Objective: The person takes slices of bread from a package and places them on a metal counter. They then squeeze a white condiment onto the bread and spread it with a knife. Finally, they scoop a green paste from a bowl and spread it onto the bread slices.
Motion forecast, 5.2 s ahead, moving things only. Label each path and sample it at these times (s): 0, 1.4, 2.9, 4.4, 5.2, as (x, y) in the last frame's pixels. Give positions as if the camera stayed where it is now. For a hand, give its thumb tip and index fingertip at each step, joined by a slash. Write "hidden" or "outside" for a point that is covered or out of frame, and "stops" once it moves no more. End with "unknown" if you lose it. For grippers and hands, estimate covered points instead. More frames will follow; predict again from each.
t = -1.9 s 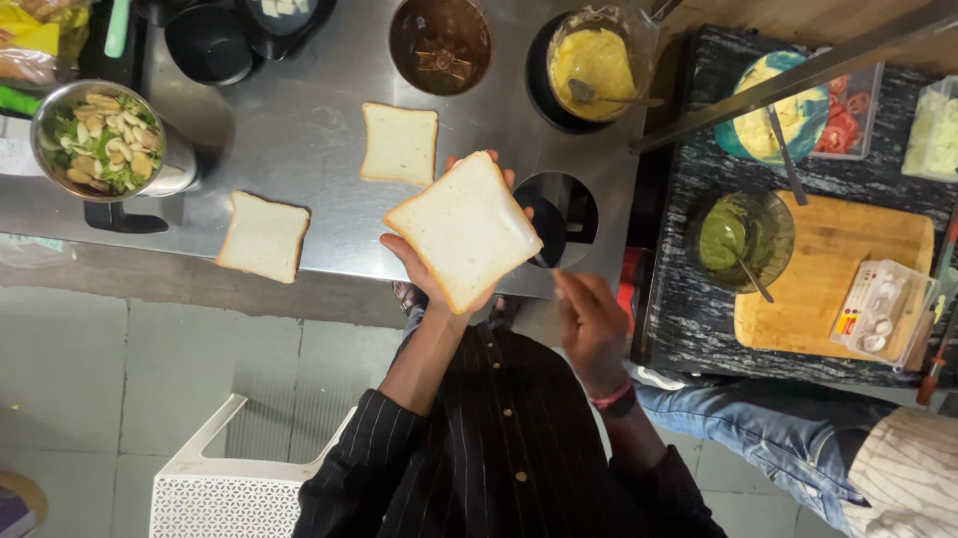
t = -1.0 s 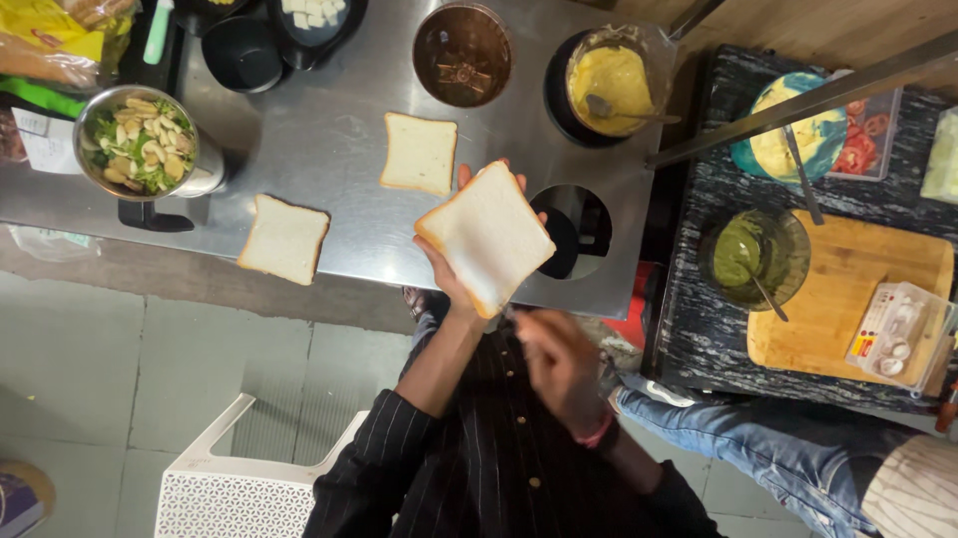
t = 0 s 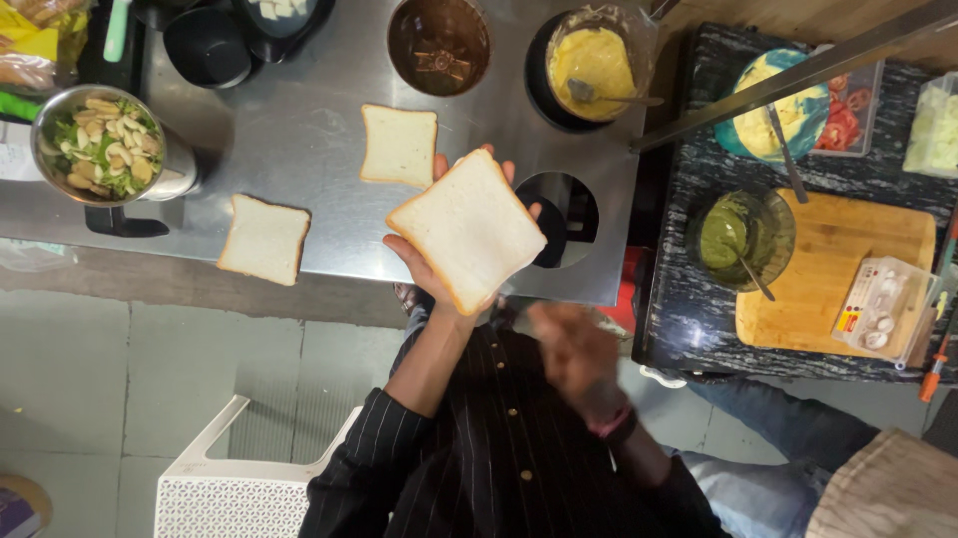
white bread slice: (465, 230) (495, 211) (507, 220) (528, 250) (530, 259)
metal butter knife: (509, 291) (594, 240) (547, 267) (497, 252) (582, 259)
left hand: (374, 245)/(438, 157) (404, 220)/(457, 154) (416, 234)/(479, 145) (514, 259)/(530, 176) (470, 243)/(523, 180)
right hand: (547, 321)/(542, 306) (584, 301)/(584, 286) (572, 320)/(568, 301) (527, 315)/(525, 289) (589, 308)/(587, 278)

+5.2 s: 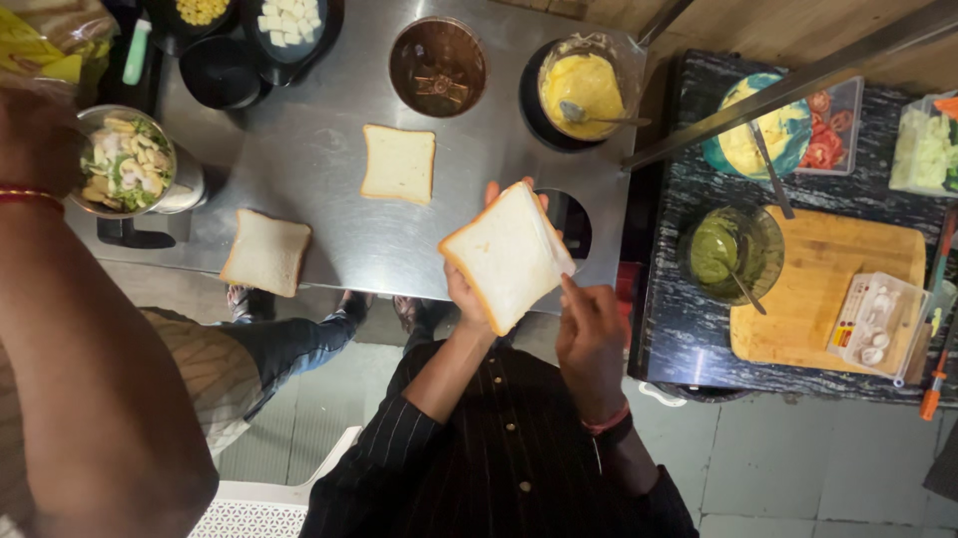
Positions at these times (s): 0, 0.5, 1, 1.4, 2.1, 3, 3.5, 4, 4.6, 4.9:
white bread slice: (506, 256) (499, 251) (482, 260) (481, 260) (504, 258) (501, 279) (515, 306) (501, 285) (477, 272) (476, 270)
metal butter knife: (558, 254) (552, 258) (526, 257) (504, 258) (468, 278) (522, 248) (490, 264) (511, 263) (525, 258) (521, 247)
left hand: (446, 243)/(496, 181) (440, 234)/(498, 185) (424, 250)/(474, 193) (413, 253)/(463, 187) (429, 227)/(500, 190) (442, 225)/(523, 211) (474, 241)/(534, 256) (433, 234)/(520, 232) (390, 232)/(486, 207) (388, 232)/(486, 201)
right hand: (569, 302)/(564, 272) (558, 310)/(555, 283) (538, 314)/(531, 288) (525, 320)/(520, 293) (512, 330)/(504, 304) (562, 296)/(555, 274) (535, 302)/(527, 282) (557, 307)/(544, 286) (548, 305)/(538, 281) (538, 304)/(527, 283)

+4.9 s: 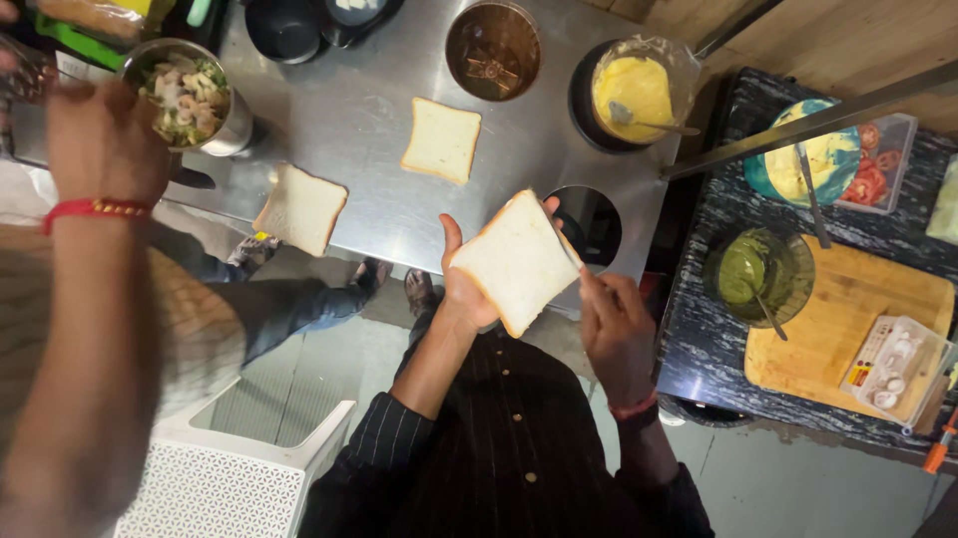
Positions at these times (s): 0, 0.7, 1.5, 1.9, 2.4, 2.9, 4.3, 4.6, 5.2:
white bread slice: (516, 262) (476, 242) (487, 263) (479, 258) (474, 254) (478, 252) (498, 265) (499, 266) (494, 247)
metal butter knife: (566, 245) (548, 257) (550, 239) (470, 266) (458, 283) (477, 256) (491, 244) (527, 237) (546, 231)
left hand: (435, 212)/(537, 195) (380, 233)/(464, 177) (397, 239)/(455, 175) (403, 227)/(454, 175) (395, 228)/(444, 173) (406, 231)/(449, 173) (438, 218)/(498, 184) (440, 217)/(503, 184) (440, 207)/(504, 181)
right hand: (574, 304)/(566, 282) (563, 319)/(556, 302) (561, 296)/(562, 275) (486, 318)/(483, 291) (480, 346)/(480, 319) (487, 319)/(491, 283) (535, 298)/(528, 269) (548, 306)/(545, 275) (556, 309)/(547, 282)

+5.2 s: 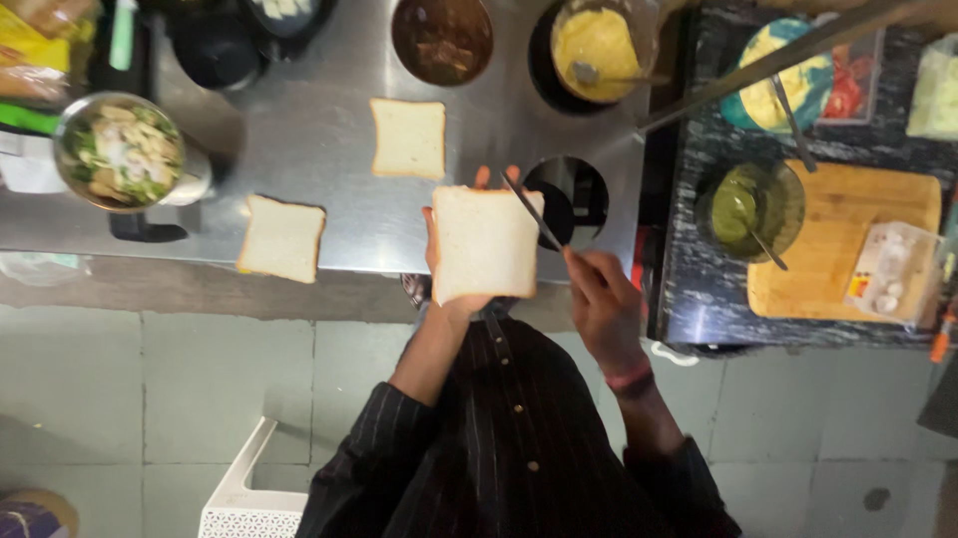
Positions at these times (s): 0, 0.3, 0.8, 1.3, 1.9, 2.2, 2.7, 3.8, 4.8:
white bread slice: (486, 242) (485, 241) (497, 264) (483, 233) (491, 253) (463, 247) (462, 246) (424, 241) (391, 236)
metal butter knife: (536, 217) (497, 282) (466, 318) (483, 320) (550, 253) (538, 258) (539, 275) (500, 236) (340, 143)
left hand: (425, 213)/(484, 174) (431, 205)/(479, 174) (448, 212)/(502, 199) (400, 220)/(455, 170) (398, 239)/(477, 168) (374, 236)/(448, 167) (369, 241)/(438, 164) (400, 246)/(411, 231) (308, 294)/(264, 234)
right hand: (559, 293)/(546, 268) (528, 311)/(514, 298) (543, 336)/(522, 317) (536, 351)/(527, 335) (556, 307)/(547, 279) (569, 322)/(562, 301) (581, 322)/(576, 304) (544, 276)/(541, 267) (391, 177)/(380, 163)

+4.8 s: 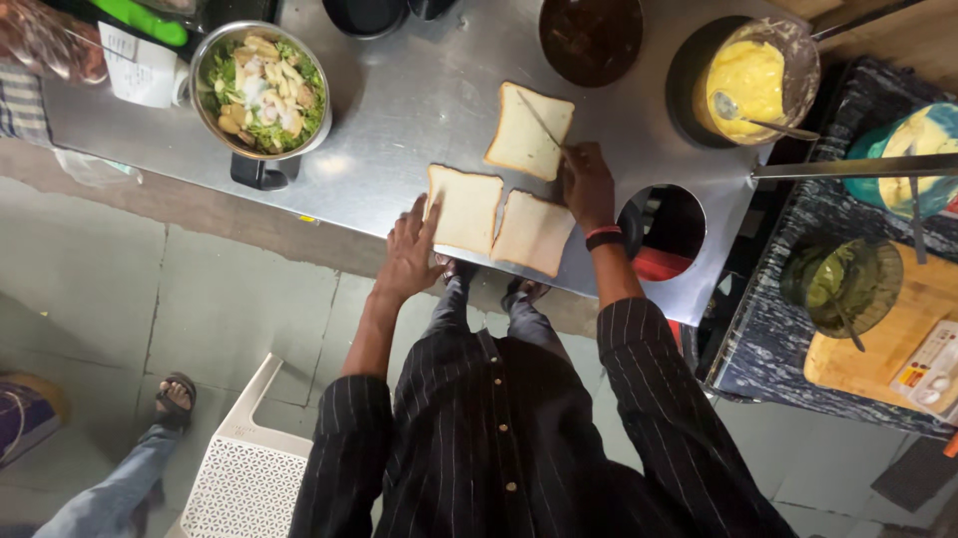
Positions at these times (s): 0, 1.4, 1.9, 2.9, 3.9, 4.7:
metal butter knife: (545, 126) (610, 162) (605, 149) (588, 128) stops
metal spoon: (844, 320) (844, 320) (844, 320) (844, 320) (861, 322) (887, 322)
left hand: (449, 268)/(431, 199) (548, 199)/(530, 143) (522, 302)/(507, 265) (882, 379)/(893, 365) (792, 377)/(785, 343) (748, 378)/(749, 341)
right hand: (567, 168)/(562, 151) (646, 206)/(629, 181) (632, 181)/(631, 160) outside (932, 394)/(942, 377) (956, 412)/(949, 401)

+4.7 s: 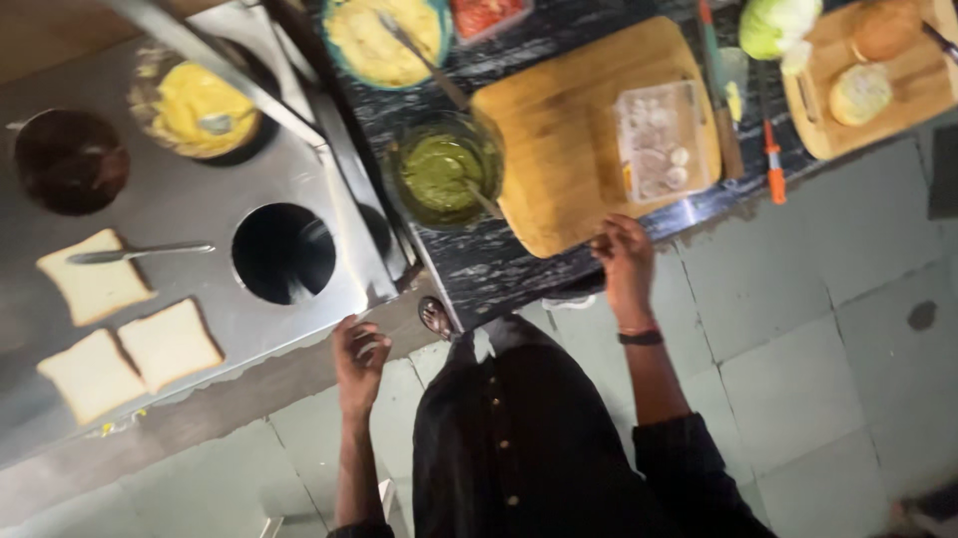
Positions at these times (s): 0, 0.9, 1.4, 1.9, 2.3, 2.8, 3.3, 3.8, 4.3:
glass bowl of green paste: (443, 170) (213, 372) (104, 482) (10, 504) outside (32, 484) outside (46, 510) outside
metal spoon: (481, 197) (242, 384) (80, 493) (58, 479) (64, 469) (67, 439) (95, 373) (54, 400) (66, 480)
left hand: (387, 342)/(356, 315) (230, 423)/(182, 398) outside/(133, 493) outside/(40, 515) outside/(7, 518) outside/(61, 497) outside outside/(79, 523) outside/(23, 523)
right hand: (607, 223)/(603, 214) (265, 312)/(269, 293) (100, 482)/(100, 472) (69, 471)/(74, 460) (72, 458)/(80, 450) (79, 424)/(83, 431) (134, 368)/(118, 363) (92, 394)/(86, 387) (79, 456)/(84, 452)

